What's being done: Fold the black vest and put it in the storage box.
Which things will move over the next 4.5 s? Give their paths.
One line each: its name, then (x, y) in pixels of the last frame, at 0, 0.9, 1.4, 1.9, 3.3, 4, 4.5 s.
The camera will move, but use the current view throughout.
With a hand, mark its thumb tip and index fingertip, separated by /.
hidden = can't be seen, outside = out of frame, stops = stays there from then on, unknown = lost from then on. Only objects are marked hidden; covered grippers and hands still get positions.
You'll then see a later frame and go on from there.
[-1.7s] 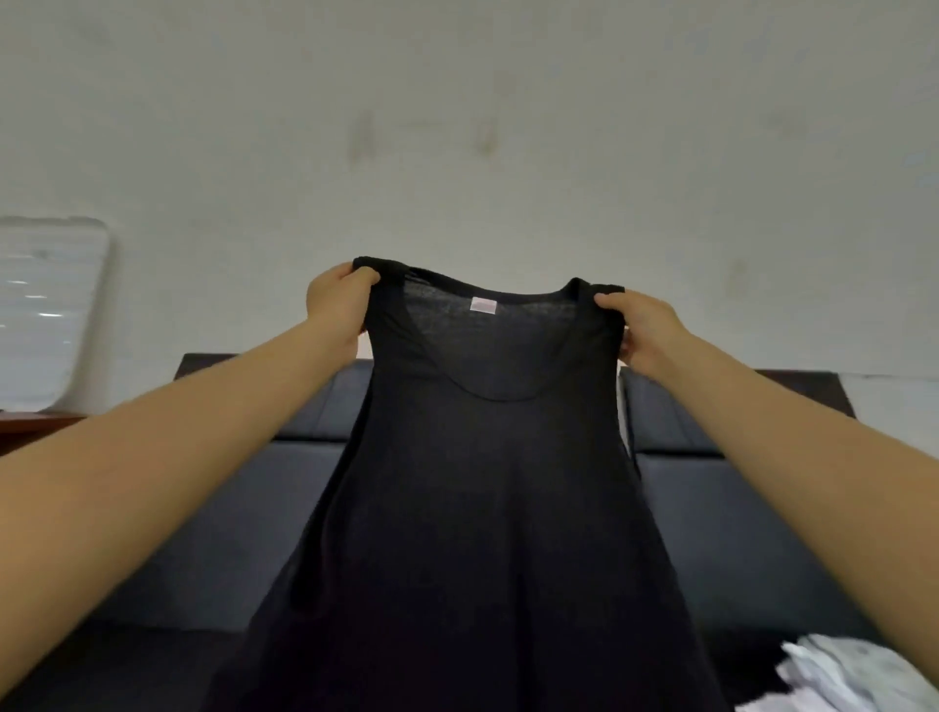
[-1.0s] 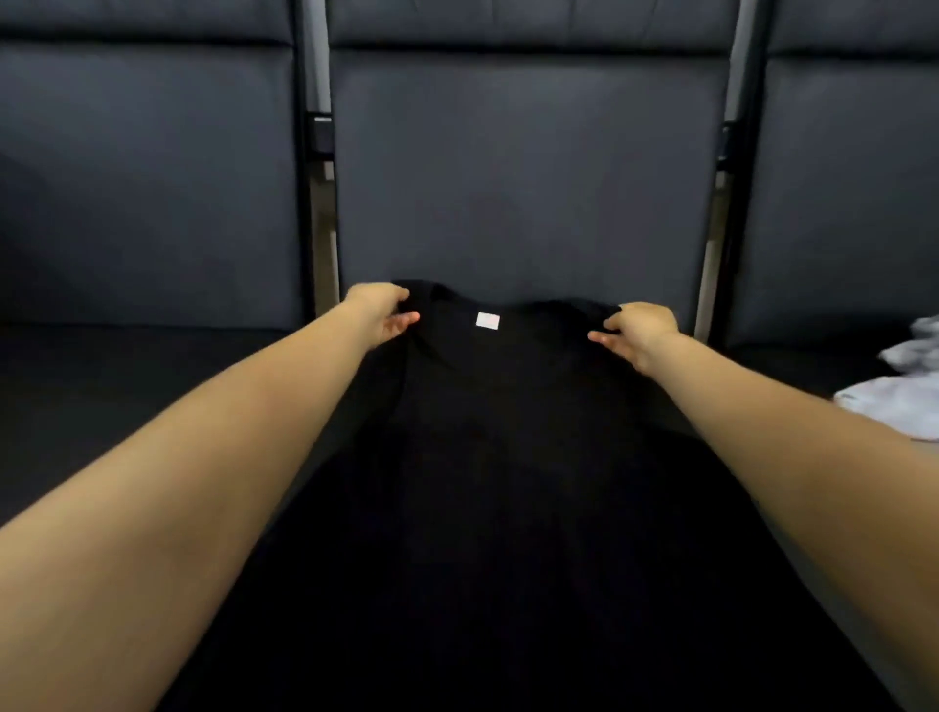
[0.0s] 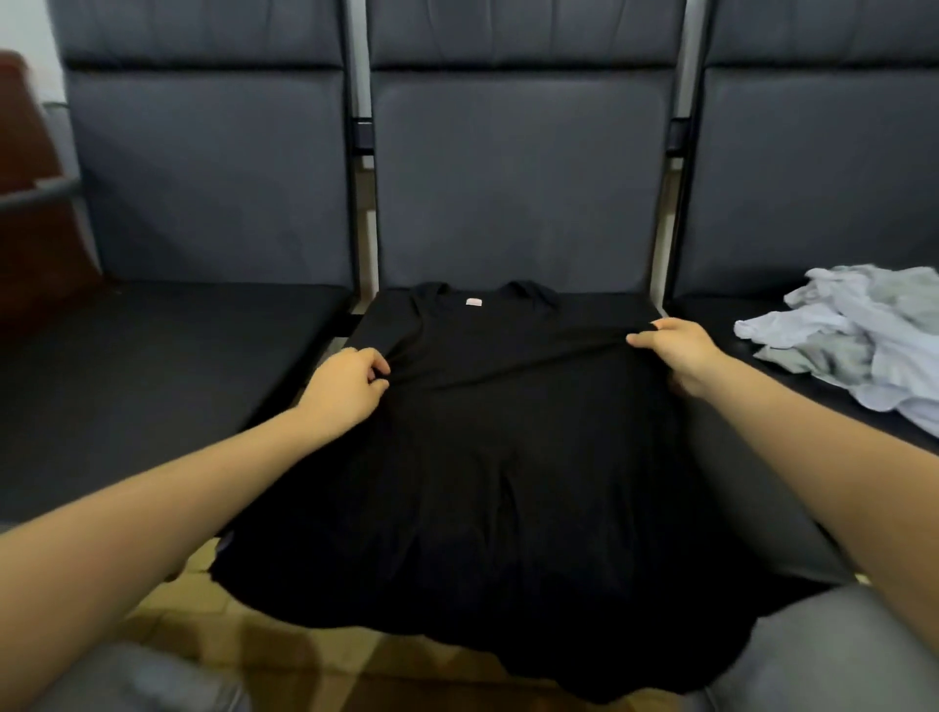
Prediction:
black vest: (506, 470) (492, 447) (511, 463) (514, 465) (513, 496) (513, 473) (504, 450)
left hand: (385, 379)/(385, 371) (338, 383)/(307, 395) (323, 374)/(331, 402) (336, 415)/(330, 438) (359, 375)/(357, 383) (391, 380)/(371, 355) (399, 343)/(398, 339)
right hand: (616, 344)/(628, 334) (627, 390)/(661, 396) (684, 384)/(696, 392) (680, 480)/(679, 461) (643, 406)/(677, 433) (640, 371)/(662, 349) (615, 338)/(621, 342)

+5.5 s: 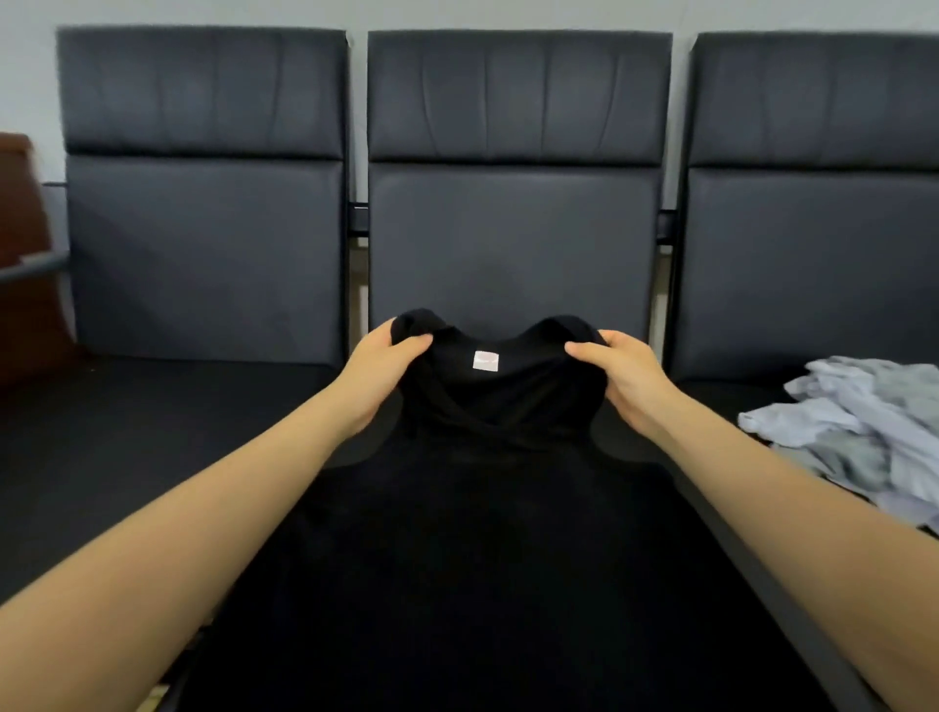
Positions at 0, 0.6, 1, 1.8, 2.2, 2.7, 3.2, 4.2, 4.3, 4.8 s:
black vest: (499, 529) (513, 687) (508, 671) (503, 590) (496, 514) (514, 572) (514, 572) (497, 537) (498, 528) (499, 530)
left hand: (429, 336)/(440, 325) (417, 546)/(382, 576) (415, 486)/(406, 465) (429, 419)/(404, 426) (429, 388)/(394, 374) (455, 417)/(449, 405) outside (462, 594)/(462, 612) (466, 561)/(455, 584) (477, 542)/(425, 572)
right hand: (562, 349)/(563, 345) (592, 584)/(625, 610) (601, 504)/(603, 497) (585, 427)/(605, 424) (564, 392)/(583, 375) (562, 413)/(547, 396) outside (531, 583)/(532, 607) (507, 559)/(528, 585) (524, 594)/(538, 597)

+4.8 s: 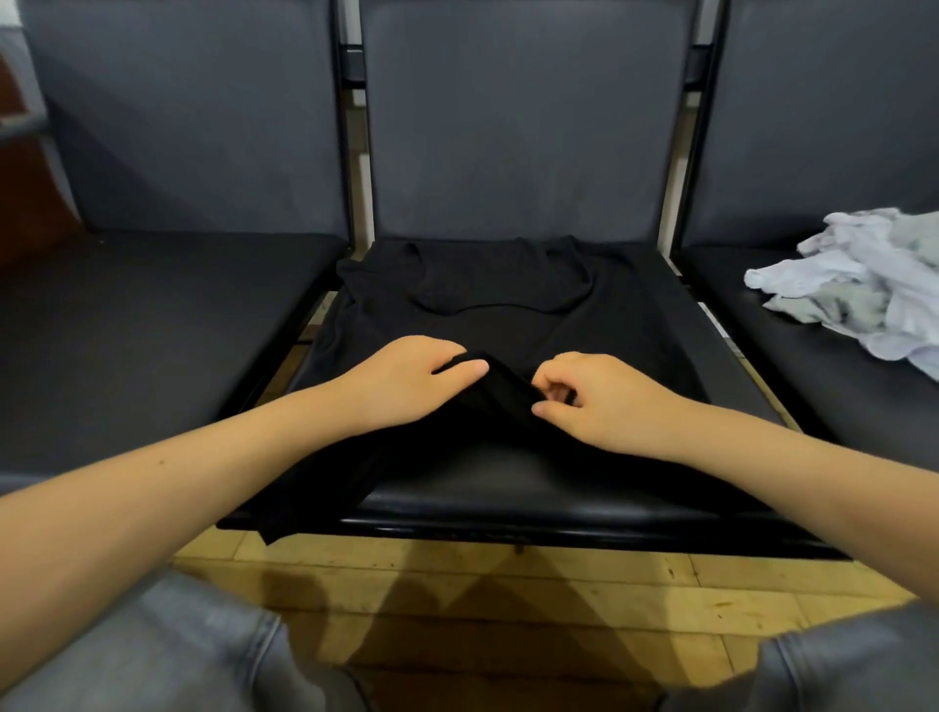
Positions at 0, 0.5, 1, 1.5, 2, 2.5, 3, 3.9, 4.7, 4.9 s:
black vest: (506, 349) (503, 348) (509, 344) (520, 341) (520, 342) (518, 379) (512, 322) (521, 329) (530, 359) (527, 357)
left hand: (486, 359)/(440, 386) (486, 373)/(463, 366) (396, 304)/(404, 306) (369, 304)/(349, 336) (321, 285)/(342, 300) (321, 360)/(346, 349) (298, 236)/(320, 239) (373, 256)/(366, 251) (497, 322)/(490, 307) (498, 308)/(489, 281)
right hand: (527, 405)/(539, 406) (531, 366)/(529, 363) (638, 312)/(616, 305) (697, 279)/(694, 298) (729, 295)/(706, 320) (708, 365)/(696, 375) (719, 245)/(719, 265) (692, 277)/(711, 281) (651, 320)/(661, 326) (638, 331)/(651, 330)

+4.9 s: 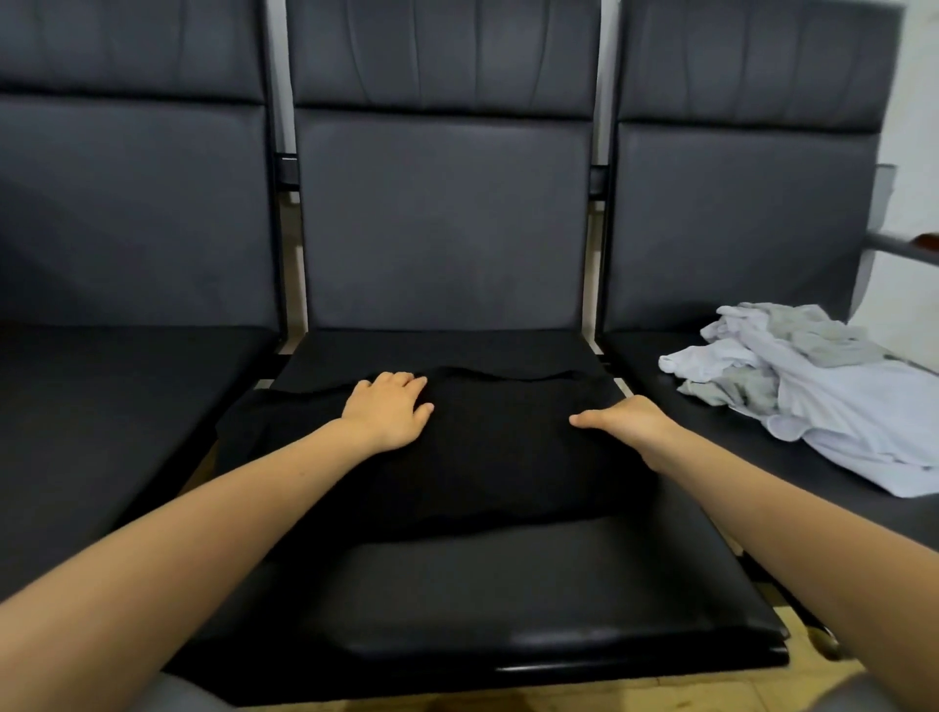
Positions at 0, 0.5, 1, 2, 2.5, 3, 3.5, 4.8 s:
black vest: (462, 452) (442, 451) (357, 478) (470, 442) (416, 453) (420, 452) (413, 458) outside
left hand: (431, 402)/(422, 374) (398, 401)/(396, 380) (305, 432)/(318, 428) (397, 417)/(401, 405) (348, 392)/(362, 416) (384, 391)/(379, 410) (360, 400)/(340, 432) outside
right hand: (566, 422)/(579, 418) (551, 368)/(548, 368) (364, 415)/(364, 430) (533, 363)/(542, 365) (421, 375)/(412, 396) (436, 408)/(470, 395) (417, 404)/(434, 395) (38, 327)/(103, 326)

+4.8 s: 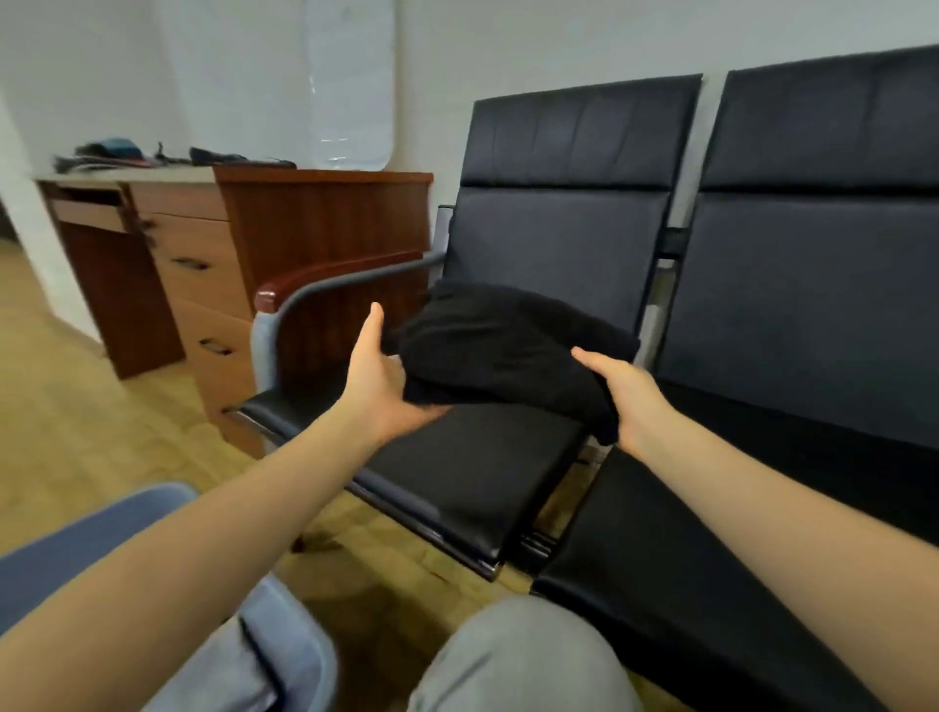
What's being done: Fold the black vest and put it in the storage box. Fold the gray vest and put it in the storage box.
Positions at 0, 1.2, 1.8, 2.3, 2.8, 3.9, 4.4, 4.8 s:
black vest: (506, 352) outside outside outside hidden hidden hidden hidden
left hand: (390, 304)/(453, 325) outside outside (270, 524)/(279, 555) (818, 458)/(856, 494) outside outside outside
right hand: (567, 349)/(575, 353) outside outside (351, 469)/(345, 492) outside outside unknown

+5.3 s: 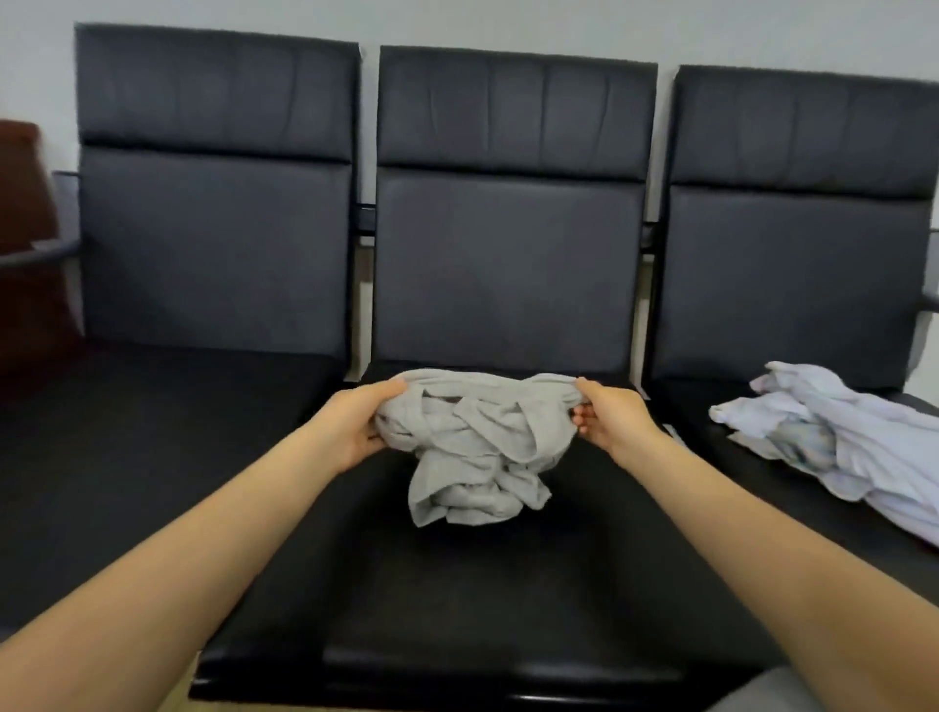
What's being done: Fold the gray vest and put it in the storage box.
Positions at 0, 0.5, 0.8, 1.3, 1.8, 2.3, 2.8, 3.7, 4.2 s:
gray vest: (477, 437) (473, 462) (471, 461) (485, 455) (485, 460) (488, 483) (481, 451) (474, 460) (463, 440)
left hand: (404, 387)/(412, 389) (422, 408)/(394, 442) (438, 407)/(413, 442) (420, 363)/(432, 371) (401, 385)/(406, 400) (421, 412)/(420, 426) (537, 467)/(513, 507) (450, 422)/(456, 430) (376, 328)/(405, 322)
right hand: (572, 383)/(572, 399) (515, 396)/(529, 432) (508, 448)/(524, 463) (560, 439)/(558, 433) (594, 415)/(586, 420) (553, 451)/(543, 488) (556, 452)/(549, 466) (517, 433)/(529, 456) (531, 347)/(528, 356)

